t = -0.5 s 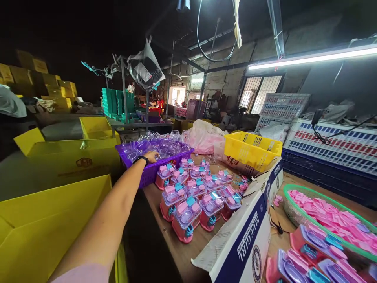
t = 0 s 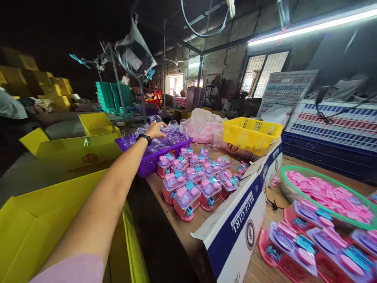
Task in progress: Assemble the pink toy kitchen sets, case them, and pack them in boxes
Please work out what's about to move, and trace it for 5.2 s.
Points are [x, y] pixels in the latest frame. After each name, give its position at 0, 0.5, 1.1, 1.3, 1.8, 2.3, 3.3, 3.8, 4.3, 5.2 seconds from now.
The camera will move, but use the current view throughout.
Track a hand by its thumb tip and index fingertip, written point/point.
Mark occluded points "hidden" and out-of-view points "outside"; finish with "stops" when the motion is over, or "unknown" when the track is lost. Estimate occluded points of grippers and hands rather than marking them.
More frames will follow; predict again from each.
bunch of clear plastic covers: [160, 126] [253, 128] outside outside hidden hidden hidden hidden hidden hidden
left hand: [166, 137]/[166, 129] [270, 156]/[271, 144] outside outside unknown

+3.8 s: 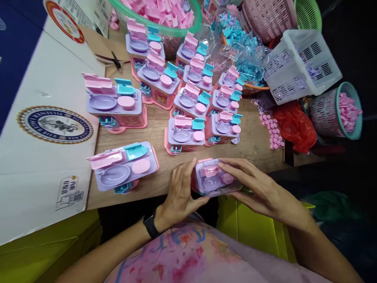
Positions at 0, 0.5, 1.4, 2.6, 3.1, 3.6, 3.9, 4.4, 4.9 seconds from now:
clear plastic cover: [217, 178] [219, 184] [223, 186] [223, 186] [220, 183] [218, 184] [218, 183] [219, 184] [211, 182]
left hand: [209, 193]/[196, 160] [205, 194]/[196, 160] [206, 193]/[198, 158] [205, 194]/[198, 159] [217, 173]/[203, 157] [216, 176]/[204, 159] [215, 171]/[204, 159] [216, 171]/[206, 160] [213, 168]/[203, 158]
right hand: [229, 191]/[218, 167] [231, 188]/[218, 165] [233, 185]/[217, 162] [231, 189]/[218, 163] [227, 194]/[216, 160] [218, 148]/[210, 158] [215, 151]/[212, 158] [216, 153]/[212, 160] [223, 145]/[214, 157]

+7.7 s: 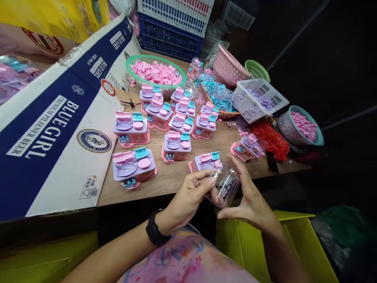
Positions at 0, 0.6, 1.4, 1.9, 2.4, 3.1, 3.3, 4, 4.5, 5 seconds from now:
pink toy kitchen set: [206, 164] [207, 165] [206, 166] [202, 169] [204, 171] [206, 174] [206, 174] [216, 155] [236, 127] [236, 126]
clear plastic cover: [224, 186] [220, 162] [216, 171] [212, 176] [212, 178] [212, 178] [210, 176] [220, 151] [240, 122] [241, 122]
left hand: [219, 176]/[224, 172] [208, 178]/[198, 154] [203, 181]/[198, 157] [204, 168]/[198, 162] [205, 169]/[198, 162] [204, 166]/[197, 163] [205, 166]/[197, 162] [198, 172]/[191, 163] [191, 178]/[190, 166] [192, 178]/[192, 167]
right hand: [215, 211]/[232, 157] [207, 165]/[222, 144] [205, 171]/[209, 153] [207, 163]/[207, 154] [201, 152]/[203, 163] [205, 156]/[205, 162] [207, 153]/[203, 161] [219, 162]/[218, 143] [233, 113]/[237, 109] [199, 135]/[204, 120]

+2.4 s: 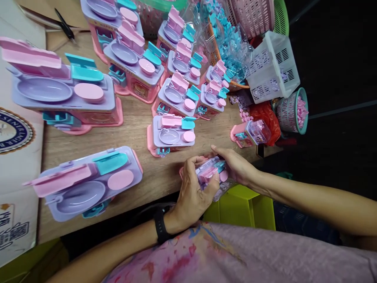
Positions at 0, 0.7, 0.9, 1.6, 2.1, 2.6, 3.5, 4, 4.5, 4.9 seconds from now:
pink toy kitchen set: [210, 173] [211, 174] [210, 173] [219, 145] [243, 108] stops
pink toy kitchen set: [211, 98] [211, 98] [211, 98] [211, 98] [211, 98] [210, 107] [216, 168] [241, 187] [219, 167] [217, 170]
clear plastic cover: [216, 176] [215, 176] [213, 173] [224, 139] [250, 103] stops
clear plastic cover: hidden hidden hidden hidden hidden hidden [268, 28] [241, 199] [239, 167] [227, 170]
left hand: [216, 175]/[204, 161] [215, 170]/[204, 164] [216, 170]/[203, 162] [202, 173]/[191, 158] [190, 174]/[189, 161] [190, 174]/[192, 162] [208, 178]/[210, 158] [236, 208]/[242, 191] [214, 182]/[210, 155] [210, 182]/[206, 159]
right hand: [209, 146]/[208, 159] [212, 151]/[211, 159] [214, 147]/[208, 156] [224, 155]/[227, 132] [248, 88]/[254, 82] [201, 116]/[211, 92] [264, 41]/[251, 48] [244, 212]/[248, 165] [229, 177]/[242, 148] [220, 182]/[226, 148]

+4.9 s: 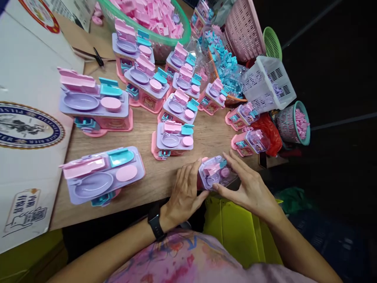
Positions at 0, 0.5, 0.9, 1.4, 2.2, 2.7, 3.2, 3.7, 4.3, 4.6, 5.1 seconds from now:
pink toy kitchen set: [213, 173] [213, 171] [210, 171] [211, 172] [212, 174] [212, 174] [210, 174] [216, 180] [216, 194] [218, 189] [235, 126]
clear plastic cover: [222, 173] [220, 172] [216, 172] [216, 176] [217, 177] [216, 177] [214, 177] [218, 179] [217, 197] [218, 189] [241, 121]
left hand: [207, 186]/[202, 161] [204, 186]/[203, 163] [215, 173]/[204, 156] [216, 173]/[204, 162] [216, 173]/[206, 165] [215, 172]/[207, 163] [214, 170]/[204, 163] [213, 176]/[201, 162] [221, 206]/[210, 179] [213, 184]/[206, 169] [198, 180]/[197, 164]
right hand: [216, 185]/[221, 152] [215, 185]/[219, 152] [215, 188]/[219, 154] [217, 142]/[203, 159] [214, 144]/[211, 159] [208, 155]/[209, 162] [210, 154]/[208, 164] [217, 202]/[219, 169] [218, 209]/[223, 191] [216, 202]/[220, 176] [236, 122]/[242, 112]

